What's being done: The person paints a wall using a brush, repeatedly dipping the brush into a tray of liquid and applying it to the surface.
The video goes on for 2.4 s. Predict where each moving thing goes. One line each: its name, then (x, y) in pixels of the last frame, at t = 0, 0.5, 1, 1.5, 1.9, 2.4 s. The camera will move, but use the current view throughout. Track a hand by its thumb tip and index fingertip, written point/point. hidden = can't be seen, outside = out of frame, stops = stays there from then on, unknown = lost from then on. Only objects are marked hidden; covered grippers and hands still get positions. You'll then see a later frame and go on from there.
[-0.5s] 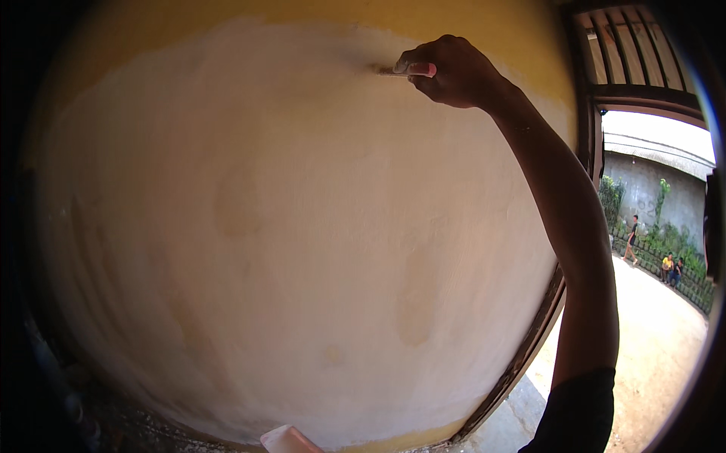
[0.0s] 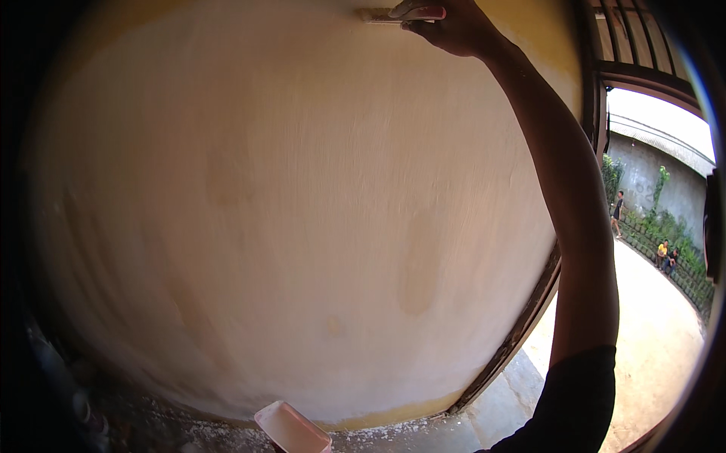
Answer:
wide paintbrush with red-tipped handle: (395, 15) (397, 102) (446, 66) (447, 6) outside (466, 4)
right hand: (410, 27)/(402, 13) (420, 124)/(398, 108) (463, 57)/(459, 41) (463, 0)/outside outside (474, 10)/(475, 6)

